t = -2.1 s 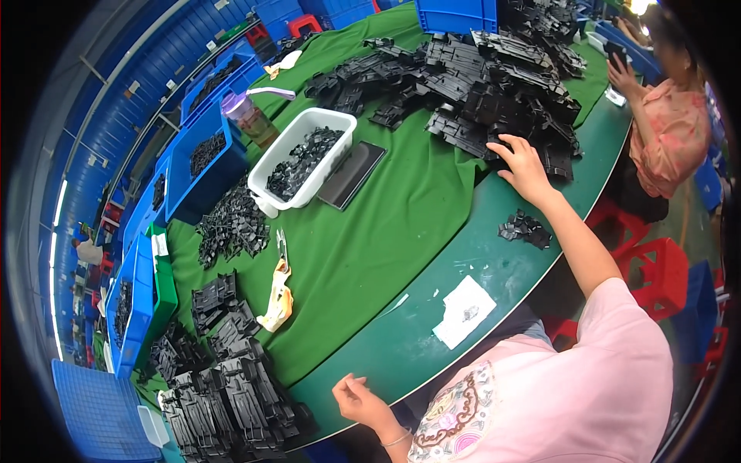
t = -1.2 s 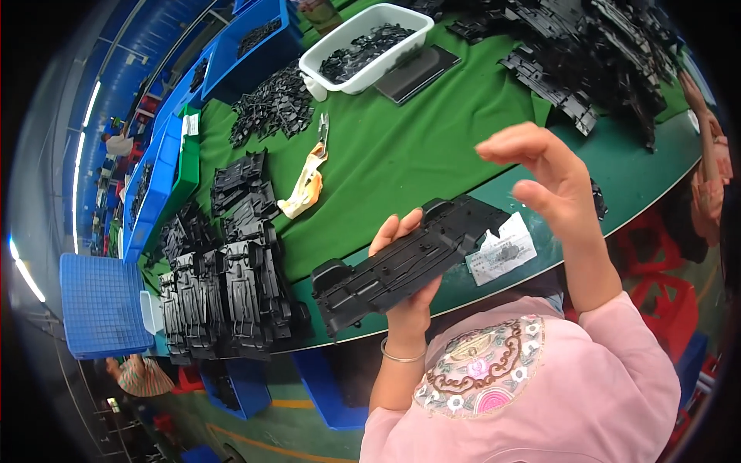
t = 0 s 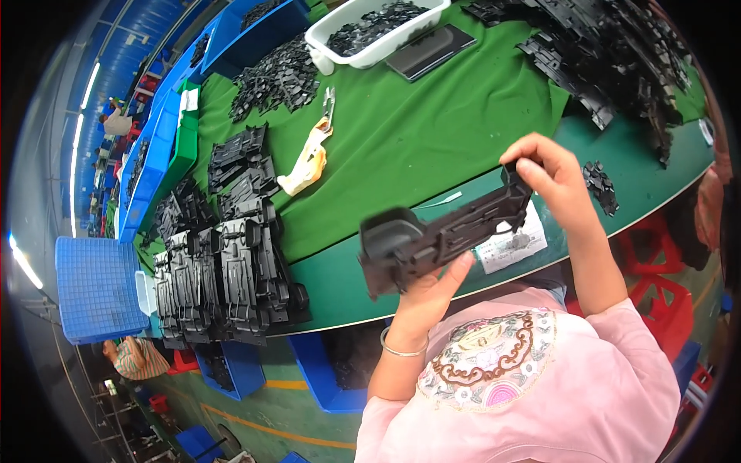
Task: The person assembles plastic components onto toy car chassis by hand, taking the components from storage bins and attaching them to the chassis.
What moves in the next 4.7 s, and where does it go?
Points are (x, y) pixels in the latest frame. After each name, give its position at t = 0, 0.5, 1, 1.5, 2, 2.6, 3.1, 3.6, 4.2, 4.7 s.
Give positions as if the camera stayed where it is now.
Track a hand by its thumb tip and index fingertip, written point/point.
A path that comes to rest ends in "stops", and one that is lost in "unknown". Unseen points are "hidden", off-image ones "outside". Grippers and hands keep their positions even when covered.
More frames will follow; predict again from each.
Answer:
black toy car chassis: (452, 235) (476, 227) (438, 222) (417, 236) (399, 247) (405, 243) (402, 248) (396, 247) (409, 246) (411, 259)
small black plastic piece: hidden hidden hidden (602, 208) (593, 194) (578, 198) (513, 239) (518, 238) (504, 242) (488, 240)
left hand: (453, 252)/(454, 222) (490, 281)/(498, 254) (446, 252)/(444, 217) (419, 260)/(415, 226) (403, 271)/(400, 239) (418, 266)/(416, 234) (432, 263)/(427, 236) (432, 262)/(427, 233) (468, 265)/(446, 219) (474, 267)/(453, 221)
right hand: (518, 166)/(506, 163) (528, 159)/(524, 138) (602, 192)/(608, 183) (606, 220)/(612, 207) (596, 193)/(598, 189) (580, 203)/(579, 196) (530, 243)/(524, 237) (536, 240)/(531, 235) (507, 254)/(510, 236) (493, 252)/(499, 236)

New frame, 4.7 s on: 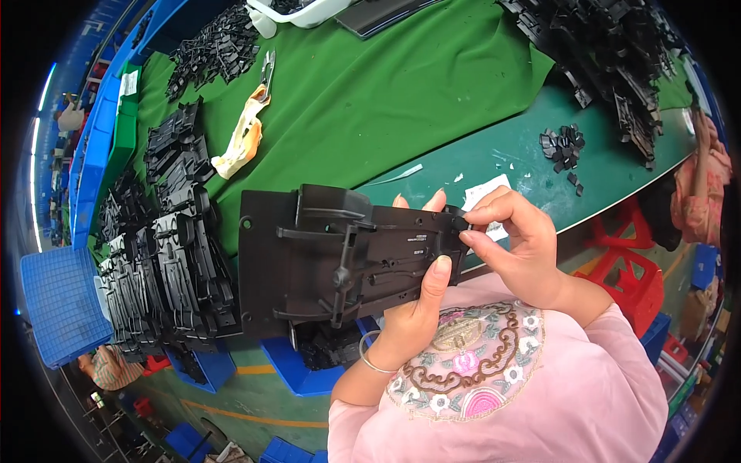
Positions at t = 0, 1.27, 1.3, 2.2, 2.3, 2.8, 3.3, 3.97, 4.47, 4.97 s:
black toy car chassis: (365, 255) (377, 281) (377, 280) (376, 285) (360, 274) (354, 261) (349, 247) (335, 246) (332, 243) (347, 232)
small black plastic piece: (460, 223) (455, 221) (455, 221) (456, 226) (448, 227) (436, 224) (425, 221) (425, 219) (423, 217) (447, 196)
small black plastic piece: hidden hidden hidden (585, 189) (585, 189) (579, 193) (517, 225) (492, 221) (500, 216) (490, 235)
left hand: (445, 260)/(417, 202) (455, 265)/(437, 207) (455, 265)/(437, 206) (452, 263)/(423, 208) (434, 262)/(388, 206) unknown
right hand: (466, 238)/(473, 220) (464, 236)/(473, 220) (464, 236)/(473, 220) (461, 246)/(472, 204) (489, 237)/(502, 190) (576, 198)/(584, 188) (520, 226)/(522, 218) (507, 229)/(504, 220) (518, 225)/(517, 219) (500, 241)/(497, 220)

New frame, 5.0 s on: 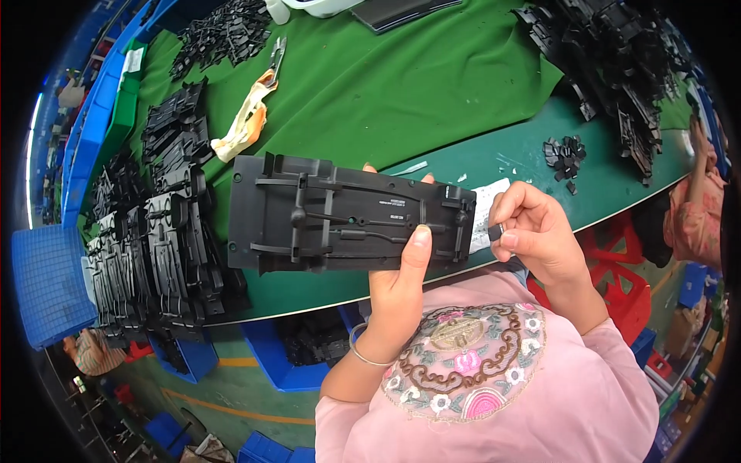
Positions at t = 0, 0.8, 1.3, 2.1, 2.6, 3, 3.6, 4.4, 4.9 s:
black toy car chassis: (353, 220) (350, 249) (351, 249) (348, 263) (335, 235) (239, 105) (173, 130) stops
black toy car chassis: (637, 145) (637, 145) (637, 145) (637, 145) (637, 145) (637, 145) (637, 145) (637, 145) (635, 178)
small black plastic piece: (452, 193) (451, 182) (455, 183) (441, 182) hidden hidden hidden hidden hidden
small black plastic piece: (496, 233) (450, 254) (443, 254) (442, 247) hidden hidden hidden hidden hidden
left hand: (422, 227)/(374, 176) (427, 242)/(367, 182) (424, 241)/(375, 183) (408, 270)/(359, 187) (383, 253)/(350, 180) (349, 253)/(342, 231) (337, 254)/(336, 253) outside (525, 376)/(560, 331)
right hand: (502, 241)/(500, 220) (459, 262)/(465, 248) (459, 265)/(462, 253) (443, 259)/(454, 254) (458, 201)/(447, 186) (326, 82)/(312, 90) (325, 93)/(313, 72) (608, 146)/(620, 108) (620, 205)/(635, 173)

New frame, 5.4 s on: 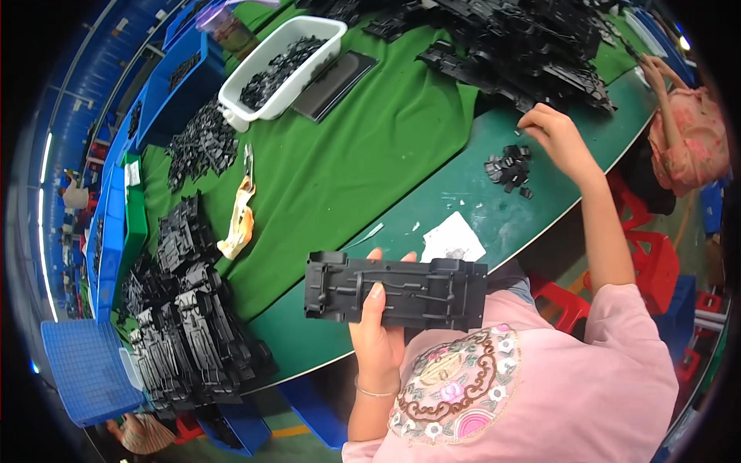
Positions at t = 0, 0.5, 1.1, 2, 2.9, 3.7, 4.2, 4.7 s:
black toy car chassis: (394, 292) (343, 289) (393, 283) (347, 304) (338, 325) (346, 308) (348, 314) (350, 336)
small black plastic piece: (518, 131) hidden hidden (450, 219) (460, 249) (474, 239) (439, 267) (429, 266)
left hand: (378, 287)/(377, 255) (354, 283)/(357, 260) (375, 268)/(411, 246) (367, 312)/(366, 298) (363, 331)/(349, 309) (383, 318)/(381, 305) (400, 308)/(398, 286) (413, 311)/(406, 285)
right hand: (526, 133)/(523, 127) (523, 133)/(525, 128) (425, 173)/(430, 174) (453, 223)/(452, 214) (469, 256)/(465, 250) (474, 245)/(465, 234) (437, 275)/(436, 259) (431, 276)/(429, 260)

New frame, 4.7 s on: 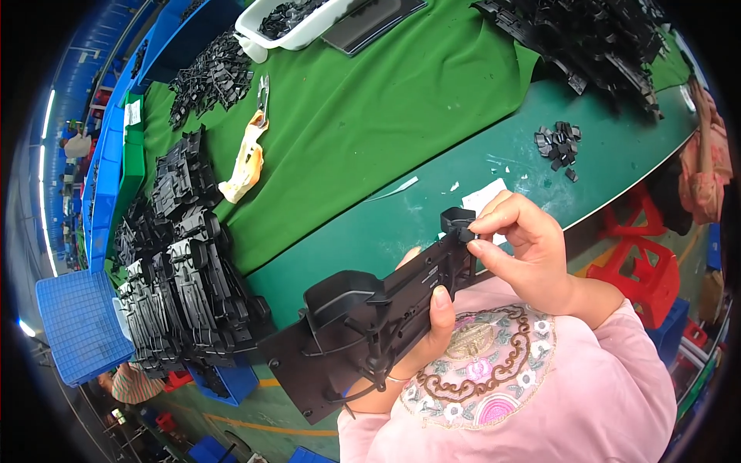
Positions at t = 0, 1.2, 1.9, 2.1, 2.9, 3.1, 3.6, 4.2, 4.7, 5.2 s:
black toy car chassis: (382, 315) (355, 282) (352, 277) (354, 277) (353, 276) (359, 275) (356, 279) (371, 290) (360, 291) (266, 147)
small black plastic piece: (465, 235) (433, 238) (427, 234) (426, 234) (426, 232) (426, 215) (422, 194) (438, 200) (424, 196) hidden
small black plastic piece: hidden (540, 139) (507, 210) (491, 221) (503, 222) (492, 239) (464, 254) (452, 259) (450, 261) hidden
left hand: (452, 288)/(445, 255) (392, 286)/(367, 256) (384, 281)/(369, 256) (389, 282)/(375, 254) (391, 279)/(379, 256) (408, 273)/(399, 253) (421, 274)/(411, 244) (431, 279)/(429, 251) (429, 278)/(424, 251) (405, 267)/(355, 237)
right hand: (473, 248)/(477, 231) (544, 145)/(549, 135) (513, 214)/(508, 202) (506, 227)/(502, 218) (515, 227)/(511, 216) (504, 243)/(502, 228) (474, 263)/(477, 250) (465, 268)/(465, 258) (481, 207)/(475, 184) (361, 106)/(361, 115)

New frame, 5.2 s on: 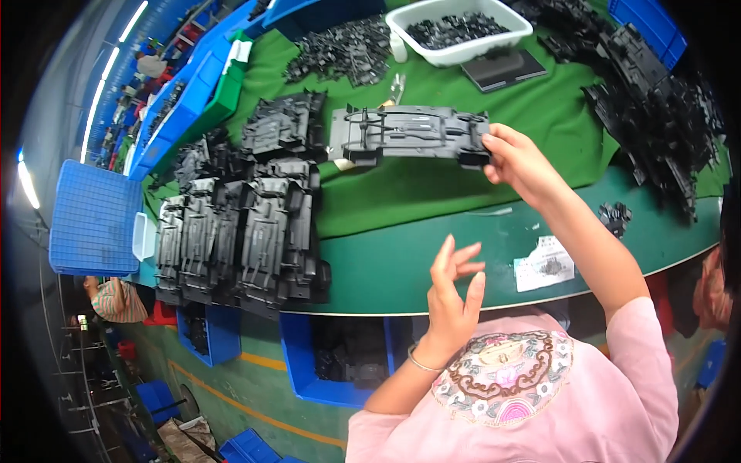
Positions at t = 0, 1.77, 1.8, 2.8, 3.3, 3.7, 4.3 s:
black toy car chassis: (411, 134) (282, 128) stops
black toy car chassis: hidden (644, 113) (644, 113) (533, 213) (492, 246) (527, 250) (529, 308)
left hand: (482, 275)/(449, 238) (418, 266)/(410, 258) (419, 266)/(411, 257) (515, 253)/(538, 223) (528, 258)/(517, 217) (488, 243)/(516, 195) (483, 326)/(489, 286)
right hand: (484, 138)/(480, 144) (636, 128)/(633, 118) (645, 129)/(641, 119) (586, 282)/(590, 291) (604, 247)/(586, 214) (609, 306)/(578, 214) (586, 292)/(568, 265)

